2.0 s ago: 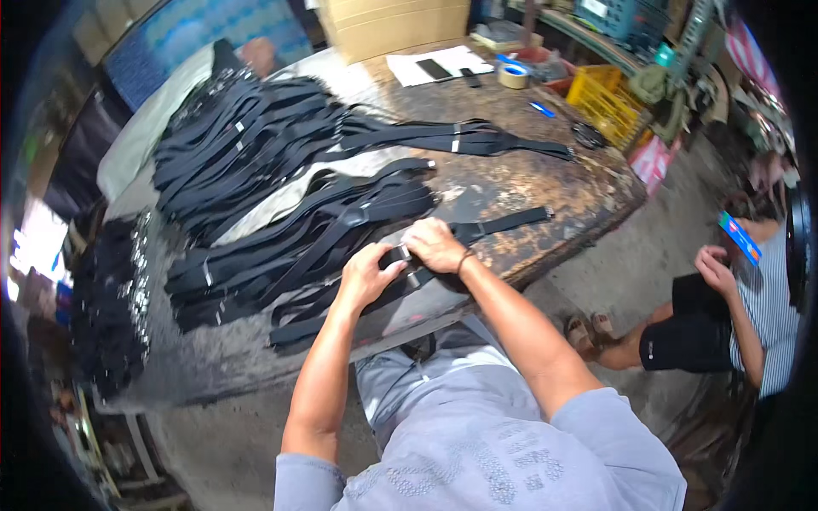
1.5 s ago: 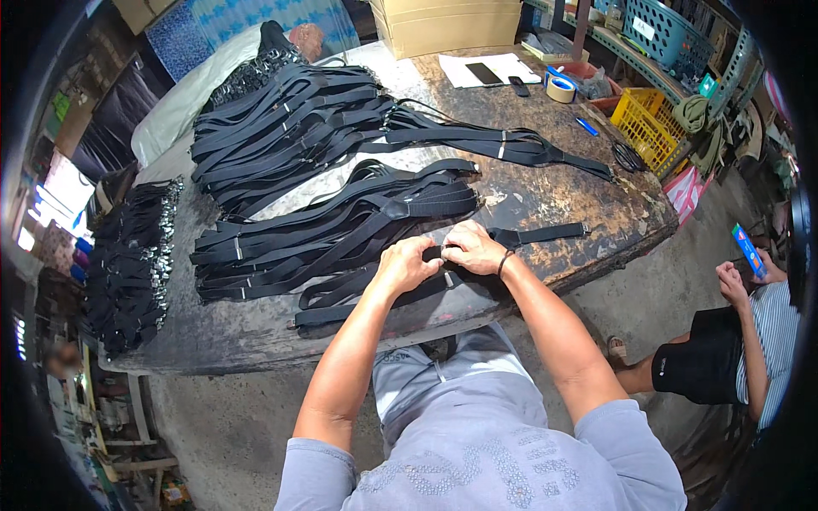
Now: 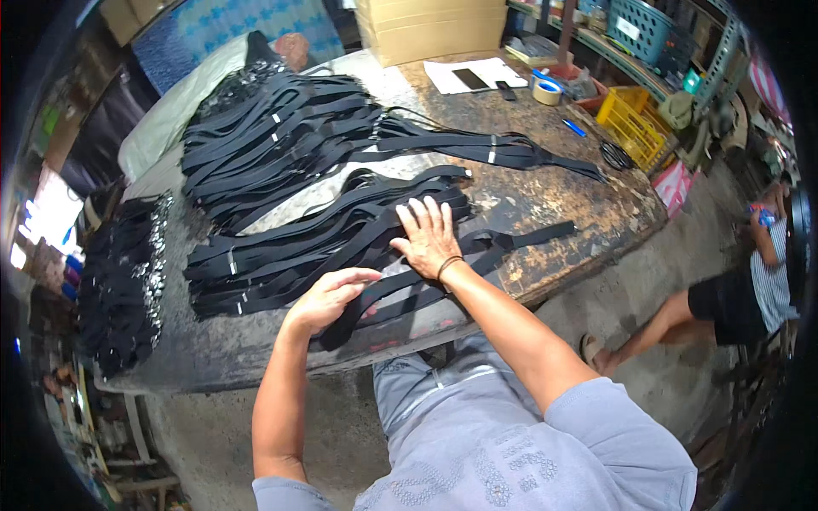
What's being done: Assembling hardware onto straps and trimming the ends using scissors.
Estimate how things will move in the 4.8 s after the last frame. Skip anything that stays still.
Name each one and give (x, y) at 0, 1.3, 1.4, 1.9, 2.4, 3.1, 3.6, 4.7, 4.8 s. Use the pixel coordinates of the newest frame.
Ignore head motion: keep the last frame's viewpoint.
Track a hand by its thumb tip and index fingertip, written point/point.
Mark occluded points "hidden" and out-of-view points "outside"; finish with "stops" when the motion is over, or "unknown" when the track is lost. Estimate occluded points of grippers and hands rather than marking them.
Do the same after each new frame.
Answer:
black Y-shaped suspenders: (415, 284) (419, 278) (412, 283) (420, 280) (421, 268) (263, 107) (330, 21) (327, 69) (342, 67)
left hand: (363, 289)/(378, 278) (246, 348)/(251, 340) (202, 357)/(206, 352) (282, 318)/(287, 308) (280, 311)/(279, 292) outside unknown

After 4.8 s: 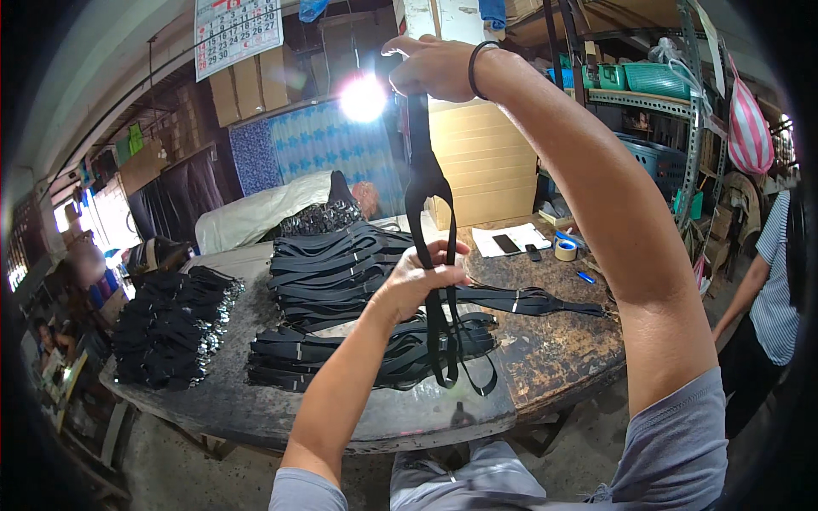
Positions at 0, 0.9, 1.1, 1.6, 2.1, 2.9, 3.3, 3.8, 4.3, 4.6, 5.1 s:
black Y-shaped suspenders: (429, 243) (442, 294) (477, 329) (481, 389) (475, 392) (495, 312) (505, 317) (510, 313) (512, 301) stops
left hand: (463, 275)/(464, 253) (399, 398)/(414, 386) (378, 411)/(386, 409) (383, 416)/(374, 422) (365, 399)/(350, 413) (403, 272)/(384, 280) (428, 267)/(412, 274) (417, 264)/(408, 257) (421, 376)/(421, 376) (438, 404)/(435, 405) (447, 335)/(441, 329)
right hand: (426, 84)/(411, 92) (524, 150)/(524, 153) (573, 215)/(575, 217) (579, 331)/(582, 332) (569, 329)/(578, 336) (591, 296)/(600, 305) (588, 302)/(599, 309) (609, 294)/(614, 295) (571, 365)/(579, 361) (574, 363)/(584, 359) (577, 363)/(587, 358)

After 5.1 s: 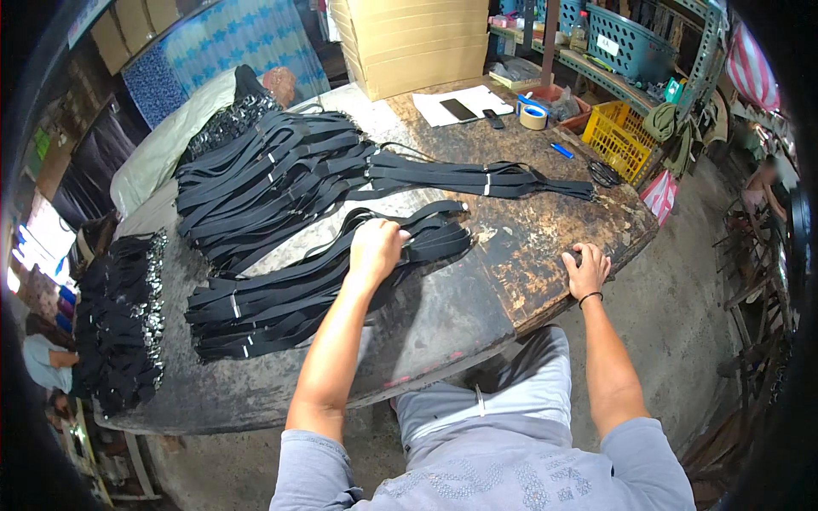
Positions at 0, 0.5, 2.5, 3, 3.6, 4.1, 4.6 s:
black Y-shaped suspenders: (348, 275) (356, 219) (411, 207) (472, 292) (454, 309) (422, 329) (389, 344)
left hand: (406, 237)/(397, 231) (384, 202)/(382, 183) (229, 301)/(232, 281) (243, 372)/(236, 363) (304, 379)/(282, 375) (279, 368)/(250, 369) (311, 386)/(297, 370)
right hand: (567, 256)/(577, 250) (567, 254)/(573, 249) (589, 179)/(595, 159) (600, 234)/(606, 220) (561, 257)/(577, 250) (551, 276)/(575, 266) (508, 262)/(511, 257)

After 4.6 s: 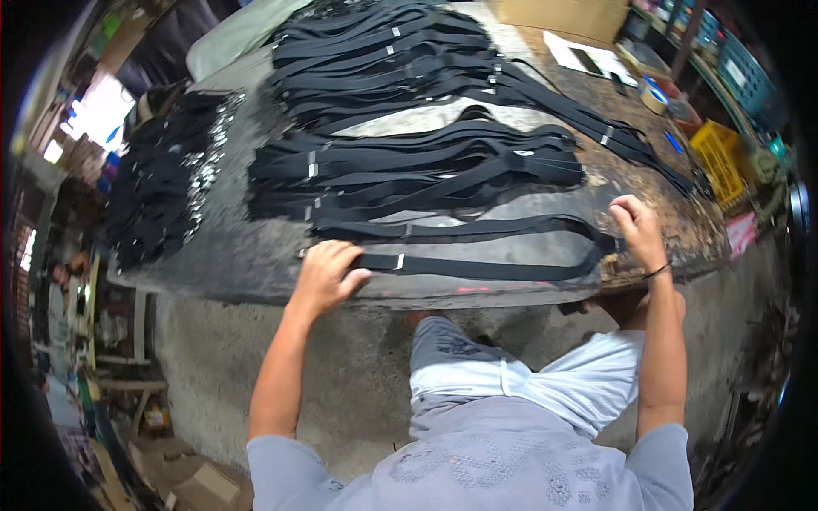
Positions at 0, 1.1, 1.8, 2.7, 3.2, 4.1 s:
black Y-shaped suspenders: (473, 249) (462, 259) (476, 258) (485, 246) (498, 247) (505, 243)
left hand: (368, 273)/(358, 252) (380, 290)/(375, 271) (382, 275)/(376, 270) (356, 241)/(343, 231) (459, 269)/(460, 245) unknown
right hand: (612, 210)/(614, 208) (399, 274)/(399, 264) (398, 286)/(396, 262) (522, 265)/(527, 249) (547, 255)/(547, 230) (578, 243)/(574, 220)

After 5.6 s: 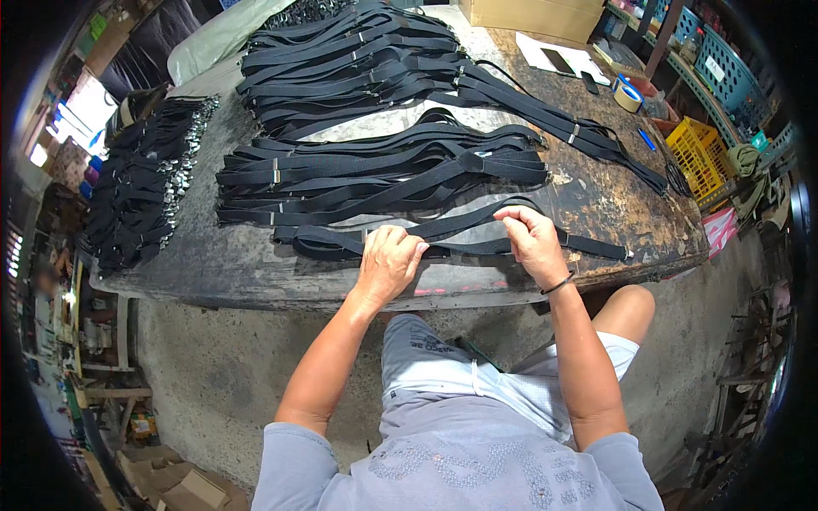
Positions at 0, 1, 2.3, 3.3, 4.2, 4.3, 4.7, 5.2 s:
black Y-shaped suspenders: (454, 240) (452, 243) (451, 240) (461, 243) (457, 251) (462, 252) (462, 256) (458, 259)
left hand: (424, 247)/(420, 244) (434, 263)/(442, 244) (437, 254)/(436, 248) (439, 257)/(436, 251) (448, 279)/(446, 262) (447, 277)/(447, 260) (442, 278)/(439, 258) (444, 276)/(440, 258)
right hand: (508, 219)/(497, 217) (472, 258)/(466, 245) (454, 254)/(460, 245) (509, 237)/(498, 227) (512, 242)/(503, 233) (512, 243)/(502, 233) (502, 257)/(494, 235) (481, 261)/(479, 257)

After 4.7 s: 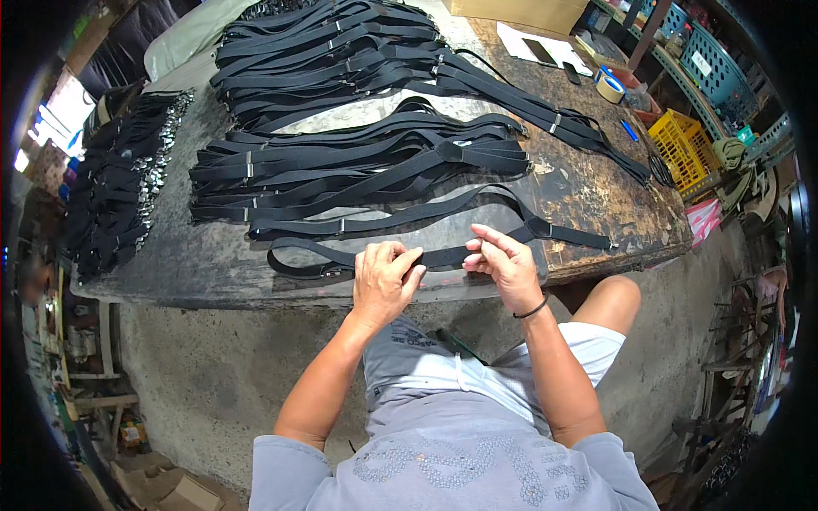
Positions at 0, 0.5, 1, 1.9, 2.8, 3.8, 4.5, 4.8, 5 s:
black Y-shaped suspenders: (442, 248) (438, 251) (436, 254) (434, 253) (438, 247) (446, 230) (445, 220) (454, 216) (457, 216)
left hand: (422, 271)/(419, 251) (425, 269)/(419, 251) (426, 269)/(421, 257) (425, 269)/(421, 258) (425, 260)/(421, 248) (426, 237)/(436, 233) (437, 220)/(437, 210) (447, 218)/(443, 209) (449, 217)/(445, 208)
right hand: (484, 248)/(476, 226) (462, 253)/(460, 249) (452, 268)/(453, 263) (449, 264)/(450, 258) (456, 258)/(454, 255) (471, 224)/(470, 219) (457, 231)/(453, 225) (464, 231)/(460, 224) (475, 232)/(476, 221)

